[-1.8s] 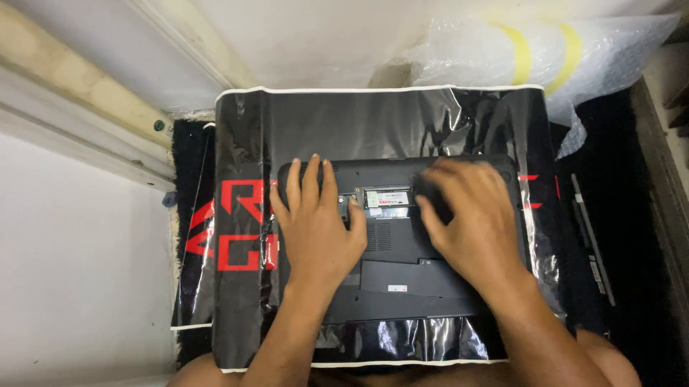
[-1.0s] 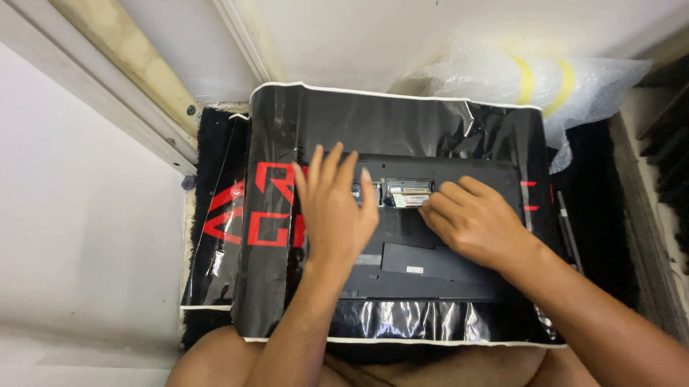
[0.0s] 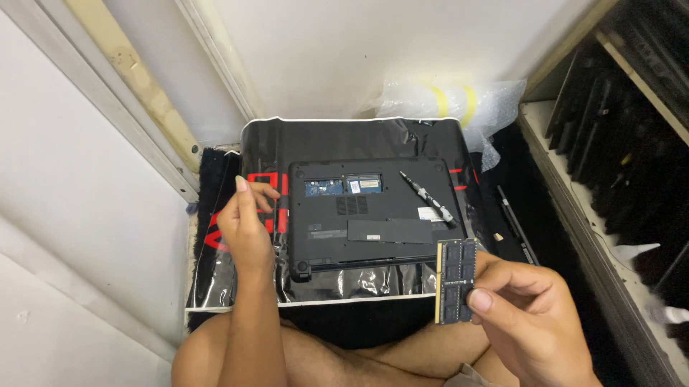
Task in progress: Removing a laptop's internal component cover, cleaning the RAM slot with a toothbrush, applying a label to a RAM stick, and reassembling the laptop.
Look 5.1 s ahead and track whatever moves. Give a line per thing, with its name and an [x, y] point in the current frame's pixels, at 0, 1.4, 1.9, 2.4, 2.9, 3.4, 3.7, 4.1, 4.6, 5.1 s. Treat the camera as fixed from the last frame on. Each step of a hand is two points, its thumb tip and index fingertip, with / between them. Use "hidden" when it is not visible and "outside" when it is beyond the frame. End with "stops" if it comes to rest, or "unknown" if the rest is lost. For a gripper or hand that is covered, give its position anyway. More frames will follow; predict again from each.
black laptop RAM stick: [455, 281] [406, 241] [400, 236] [397, 238] [394, 241] [394, 265] [393, 241] [365, 206] [375, 210] [372, 210]
left hand: [239, 185]/[270, 212] [320, 204]/[320, 203] [391, 240]/[418, 231] [391, 241]/[415, 237] [389, 237]/[416, 237] [399, 282]/[393, 259] [382, 252]/[374, 247] [361, 213]/[359, 201] [367, 221]/[369, 214] [361, 226]/[363, 214]
right hand: [474, 299]/[475, 313] [425, 248]/[427, 264] [420, 243]/[410, 258] [416, 248]/[404, 258] [415, 249]/[403, 263] [433, 263]/[437, 266] [440, 218]/[436, 210] [508, 238]/[512, 234] [501, 243]/[507, 233] [514, 236]/[514, 228]

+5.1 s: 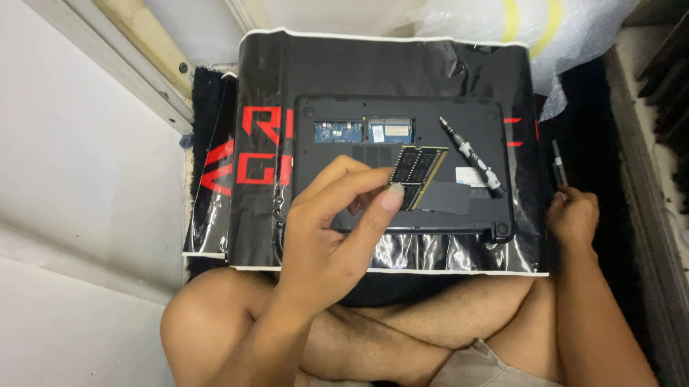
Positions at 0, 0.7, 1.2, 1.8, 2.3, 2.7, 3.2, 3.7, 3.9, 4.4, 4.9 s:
black laptop RAM stick: [416, 177] [393, 170] [391, 176] [392, 176] [399, 183] [402, 180] [406, 182] [393, 188] stops
small cream eraser: hidden [576, 199] [445, 179] [420, 248] [430, 260] [436, 225] [426, 213] [418, 209] [413, 214] [409, 209] [408, 217]
left hand: [398, 200]/[402, 183] [378, 192]/[381, 181] [379, 185]/[388, 173] [379, 188]/[388, 177] [386, 193]/[394, 182] [389, 191]/[397, 181] [392, 195]/[400, 187] [383, 192]/[398, 191] stops
right hand: [559, 199]/[561, 189] [589, 208]/[591, 191] [465, 183]/[442, 174] [405, 261]/[403, 243] [409, 268]/[408, 261] [434, 244]/[454, 200] [434, 225]/[438, 205] [427, 225]/[429, 202] [420, 229]/[419, 206] [414, 225]/[414, 200] [415, 233]/[412, 209]

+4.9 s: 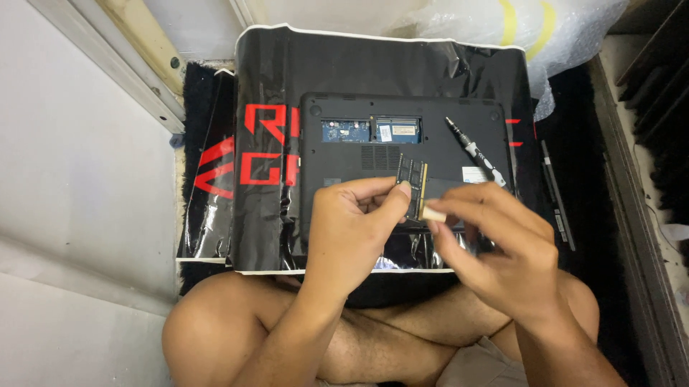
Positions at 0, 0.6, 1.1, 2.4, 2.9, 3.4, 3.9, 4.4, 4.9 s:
black laptop RAM stick: [412, 188] [418, 192] [422, 195] [433, 207] [454, 227] [488, 291] [494, 270] [481, 154] [438, 168]
small cream eraser: [434, 214] [441, 210] [445, 216] [455, 234] [475, 261] [524, 324] [535, 304] [517, 174] [460, 193]
left hand: [402, 190]/[416, 191] [409, 196]/[422, 194] [414, 200]/[427, 198] [423, 213]/[434, 214] [443, 236]/[453, 228] [479, 302]/[475, 287] [484, 278]/[481, 265] [466, 209]/[466, 199] [432, 171]/[432, 167]
right hand: [434, 230]/[433, 205] [437, 225]/[442, 201] [440, 230]/[443, 207] [453, 252]/[453, 226] [471, 280]/[474, 251] [520, 345]/[525, 315] [531, 339]/[536, 316] [513, 251]/[517, 228] [460, 209]/[461, 187]

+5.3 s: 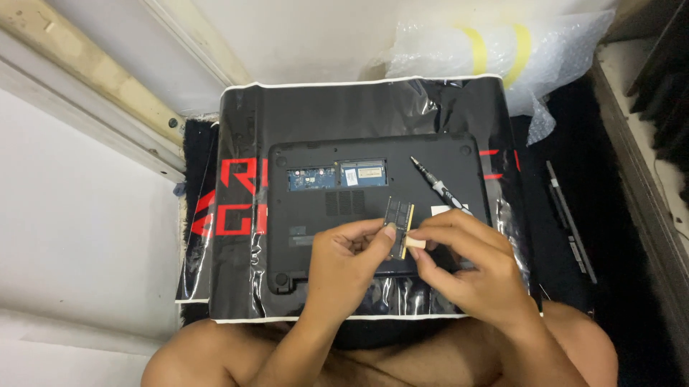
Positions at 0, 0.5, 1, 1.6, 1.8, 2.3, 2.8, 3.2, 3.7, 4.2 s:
black laptop RAM stick: [397, 227] [405, 241] [415, 259] [437, 301] [415, 272] [408, 257] [408, 256] [411, 260] [415, 265] [417, 269]
small cream eraser: [416, 242] [425, 260] [470, 327] [502, 316] [446, 295] [432, 280] [431, 279] [425, 298] [441, 261] [447, 257]
left hand: [388, 234]/[394, 225] [396, 248]/[400, 240] [405, 272]/[407, 267] [418, 326]/[429, 300] [405, 284]/[409, 276] [399, 271]/[407, 263] [401, 269]/[405, 259] [403, 270]/[408, 258] [406, 277]/[413, 264] [408, 281]/[417, 270]
right hand: [416, 256]/[411, 237] [425, 275]/[421, 255] [476, 341]/[468, 324] [503, 330]/[509, 309] [448, 315]/[448, 292] [434, 298]/[431, 275] [430, 294]/[427, 272] [427, 313]/[422, 294] [438, 278]/[435, 256] [443, 274]/[446, 251]

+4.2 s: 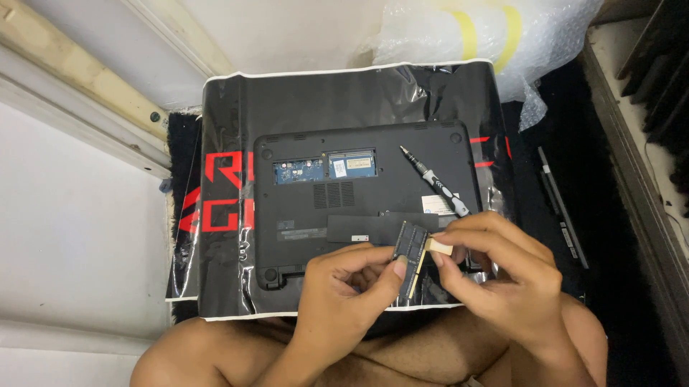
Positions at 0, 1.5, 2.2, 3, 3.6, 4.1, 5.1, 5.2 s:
black laptop RAM stick: [409, 259] [408, 258] [410, 258] [411, 262] [415, 267] [416, 267] [442, 299] [437, 295]
small cream eraser: [439, 246] [426, 276] [430, 275] [432, 280] [440, 270] [447, 255] [538, 194] [543, 272]
left hand: [400, 272]/[409, 261] [399, 270]/[408, 260] [398, 271]/[406, 259] [401, 275]/[411, 262] [403, 280]/[414, 267] [402, 280]/[411, 270] [425, 318]/[431, 299] [424, 314]/[431, 293]
right hand: [436, 264]/[438, 240] [425, 292]/[425, 271] [428, 290]/[428, 272] [429, 297]/[426, 277] [436, 287]/[438, 266] [445, 275]/[444, 246] [535, 206]/[543, 191] [544, 280]/[545, 268]

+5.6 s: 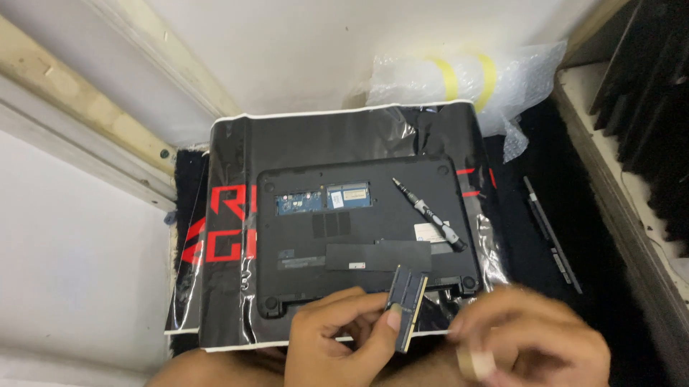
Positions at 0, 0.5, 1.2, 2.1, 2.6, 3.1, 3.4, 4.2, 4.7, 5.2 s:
black laptop RAM stick: [405, 307] [409, 310] [406, 308] [405, 307] [405, 309] [405, 307] [404, 306] [402, 301] [423, 328] [402, 293]
small cream eraser: [476, 362] [440, 295] [435, 302] [433, 301] [432, 306] [428, 317] [427, 319] [417, 341] [507, 232] [488, 250]
left hand: [394, 323]/[399, 310] [401, 330]/[409, 313] [398, 327]/[404, 318] [396, 325]/[407, 312] [396, 325]/[404, 317] [394, 325]/[403, 312] [395, 322]/[405, 312] [396, 317]/[403, 305] [403, 349]/[411, 328] [383, 299]/[393, 290]
right hand: [479, 367]/[492, 364] [440, 316]/[437, 288] [434, 320]/[432, 295] [434, 321]/[430, 294] [432, 326]/[429, 301] [431, 337]/[426, 310] [428, 338]/[426, 312] [418, 356]/[413, 333] [504, 245]/[514, 229] [483, 261]/[488, 229]

